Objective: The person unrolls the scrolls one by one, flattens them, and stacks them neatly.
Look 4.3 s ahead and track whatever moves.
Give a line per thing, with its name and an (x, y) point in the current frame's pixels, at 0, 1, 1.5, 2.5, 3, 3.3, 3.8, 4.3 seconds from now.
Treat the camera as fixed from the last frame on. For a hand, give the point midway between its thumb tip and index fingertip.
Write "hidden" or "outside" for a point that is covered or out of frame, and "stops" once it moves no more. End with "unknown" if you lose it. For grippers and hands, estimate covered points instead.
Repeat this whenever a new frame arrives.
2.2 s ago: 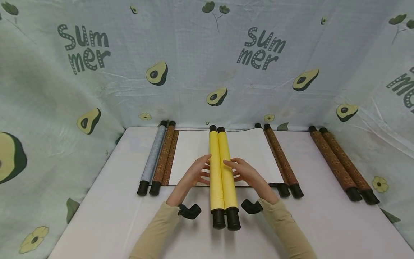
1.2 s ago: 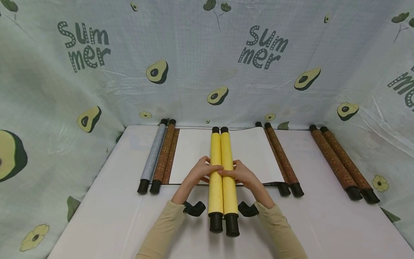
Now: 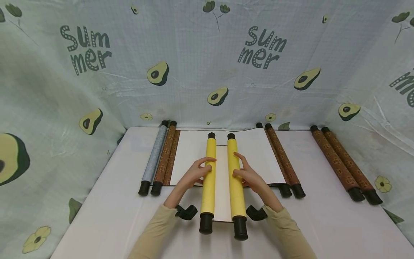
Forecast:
left hand: (211, 163) (211, 170) (210, 173) (207, 169) (203, 168) (201, 167) (201, 168) (197, 169)
right hand: (231, 164) (228, 174) (231, 175) (237, 174) (239, 172) (239, 172) (242, 171) (242, 173)

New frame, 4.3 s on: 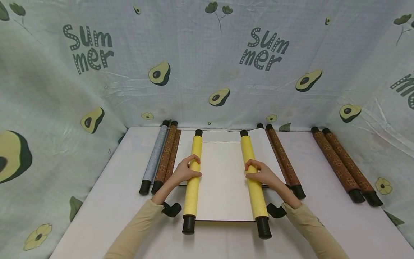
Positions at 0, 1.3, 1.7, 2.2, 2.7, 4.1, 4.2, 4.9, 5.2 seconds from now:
left hand: (198, 169) (192, 170) (191, 170) (191, 169) (189, 169) (185, 169) (184, 170) (179, 169) (178, 170)
right hand: (243, 173) (252, 173) (254, 172) (256, 171) (258, 174) (264, 173) (264, 174) (269, 172) (272, 174)

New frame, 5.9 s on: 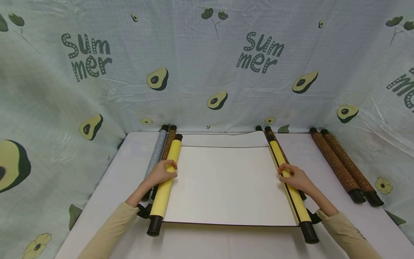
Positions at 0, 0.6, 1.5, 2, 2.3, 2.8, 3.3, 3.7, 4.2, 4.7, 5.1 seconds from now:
yellow scroll: (227, 182) (228, 181) (229, 179) (229, 179) (228, 179) (226, 181) (229, 181) (230, 183) (229, 181) (231, 178) (231, 173)
left hand: (174, 172) (173, 173) (169, 170) (168, 169) (168, 170) (163, 171) (162, 171) (161, 172) (159, 172) (159, 167) (161, 163)
right hand: (276, 176) (280, 176) (286, 173) (288, 173) (289, 175) (291, 177) (295, 177) (296, 180) (296, 182) (297, 179) (295, 175)

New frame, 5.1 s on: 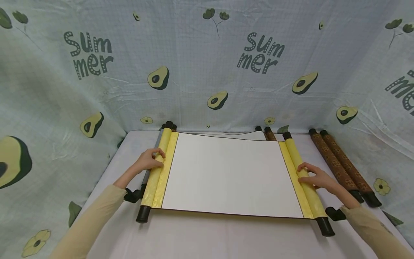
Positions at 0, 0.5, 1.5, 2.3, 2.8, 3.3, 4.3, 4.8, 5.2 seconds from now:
yellow scroll: (231, 172) (234, 163) (234, 159) (233, 160) stops
left hand: (161, 161) (169, 153) (175, 150) (176, 153) (173, 183) (170, 192) (168, 192) (181, 202) (189, 217)
right hand: (294, 175) (294, 164) (293, 157) (289, 159) (296, 176) (301, 192) (319, 191) (346, 193) (351, 189)

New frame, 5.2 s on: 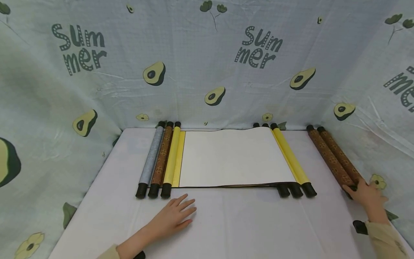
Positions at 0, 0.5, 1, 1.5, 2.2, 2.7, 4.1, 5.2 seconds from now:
brown patterned scroll: (337, 160) (337, 160) (336, 159) (335, 160) (330, 160) (308, 155) (237, 170) (232, 174)
left hand: (191, 215) (194, 217) (195, 217) (194, 219) (193, 218) (192, 219) (194, 220) (209, 192)
right hand: (348, 180) (347, 178) (347, 177) (344, 178) (341, 181) (322, 177) (252, 186) (240, 185)

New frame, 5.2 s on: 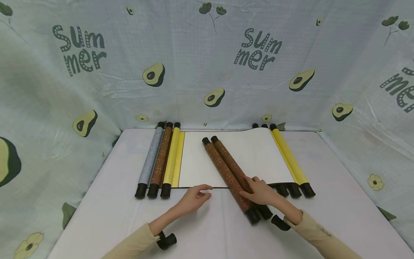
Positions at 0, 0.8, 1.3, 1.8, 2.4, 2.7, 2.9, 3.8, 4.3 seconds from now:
brown patterned scroll: (232, 173) (231, 173) (231, 174) (224, 180) (219, 181) stops
left hand: (209, 191) (211, 172) (213, 168) (212, 171) (209, 168) (208, 161) (211, 160) (210, 168) (208, 168)
right hand: (240, 184) (242, 165) (241, 167) (233, 171) (223, 170) (221, 168) (219, 170) (223, 172) (227, 168)

